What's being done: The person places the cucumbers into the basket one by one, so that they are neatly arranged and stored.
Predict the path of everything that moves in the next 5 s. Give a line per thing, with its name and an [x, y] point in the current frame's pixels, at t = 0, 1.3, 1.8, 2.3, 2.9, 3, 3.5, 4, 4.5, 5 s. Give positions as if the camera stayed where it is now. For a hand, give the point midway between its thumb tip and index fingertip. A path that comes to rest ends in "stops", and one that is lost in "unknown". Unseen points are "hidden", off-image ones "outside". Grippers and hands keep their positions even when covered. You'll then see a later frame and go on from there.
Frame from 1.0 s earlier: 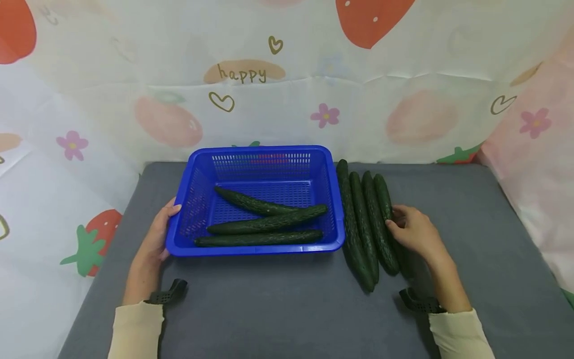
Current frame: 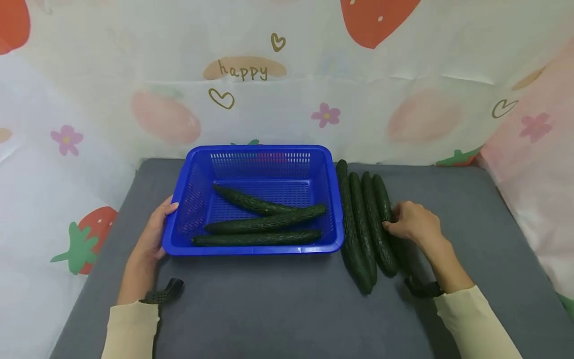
dark green cucumber: [389, 224] [386, 207] [368, 195] [344, 189] [305, 183] [299, 183] [274, 186] [264, 210] stops
right hand: [378, 217] [373, 200] [357, 191] [335, 187] [299, 185] [293, 186] [273, 187] [257, 177] [284, 175] [306, 175]

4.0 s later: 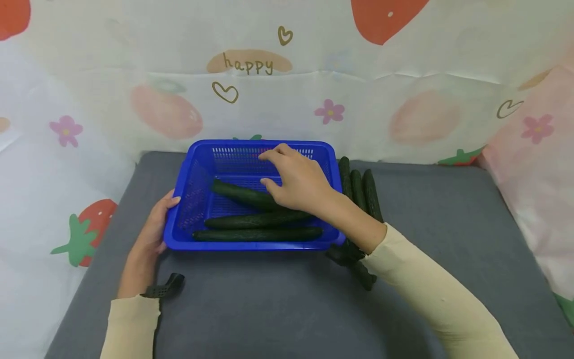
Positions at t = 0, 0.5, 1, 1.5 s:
right hand: [260, 173] [287, 171] [309, 172] [334, 182]

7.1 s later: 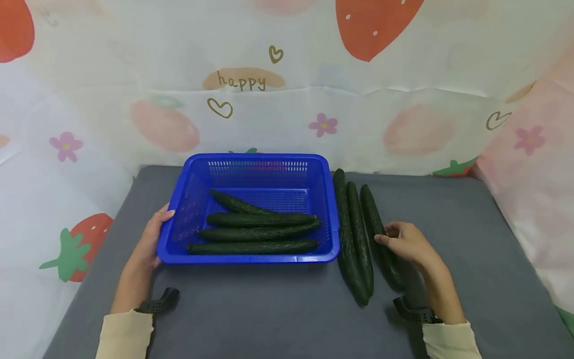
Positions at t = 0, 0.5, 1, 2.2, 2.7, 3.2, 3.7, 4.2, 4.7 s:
dark green cucumber: [378, 236] [380, 230] [374, 224] [350, 199] [327, 188] [298, 175] [273, 176] [260, 179] [259, 200]
right hand: [371, 228] [370, 223] [366, 219] [346, 205] [325, 194] [299, 182] [280, 182] [269, 183] [265, 174]

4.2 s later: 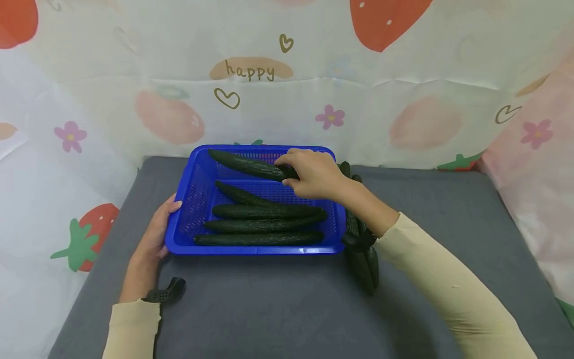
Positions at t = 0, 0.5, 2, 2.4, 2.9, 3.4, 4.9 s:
dark green cucumber: [266, 171] [265, 193] stops
dark green cucumber: [368, 244] [368, 244] [368, 244] [368, 244] [368, 244] [368, 244] [373, 231]
right hand: [276, 175] [272, 166] [309, 173] [322, 172] [346, 176] [358, 192] [355, 211]

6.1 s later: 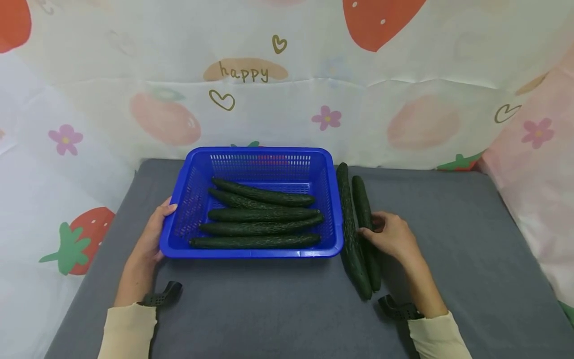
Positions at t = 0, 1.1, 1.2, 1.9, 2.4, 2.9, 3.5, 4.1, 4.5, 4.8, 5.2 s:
dark green cucumber: [367, 232] [371, 232] [371, 231] [377, 224] [379, 219] [379, 211] [361, 198] [337, 184] [328, 178] [310, 164] [288, 162]
right hand: [357, 219] [363, 219] [363, 218] [366, 213] [369, 210] [368, 205] [353, 194] [331, 183] [323, 178] [309, 168] [291, 166]

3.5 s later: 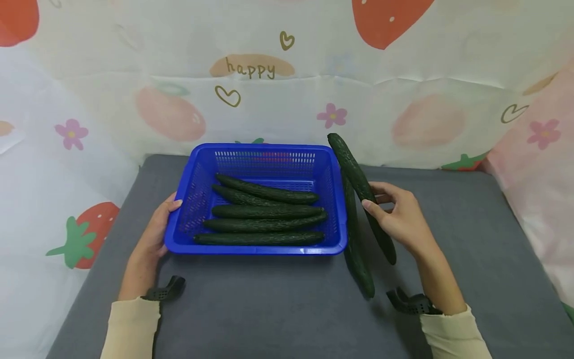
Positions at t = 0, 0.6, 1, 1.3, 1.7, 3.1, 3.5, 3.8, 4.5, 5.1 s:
dark green cucumber: [366, 196] [341, 182] [333, 176] [315, 161] [293, 159] [256, 152] [262, 178] stops
right hand: [357, 192] [336, 181] [327, 176] [314, 166] [296, 163] [262, 155] [266, 147] [275, 152] [295, 158] [316, 167]

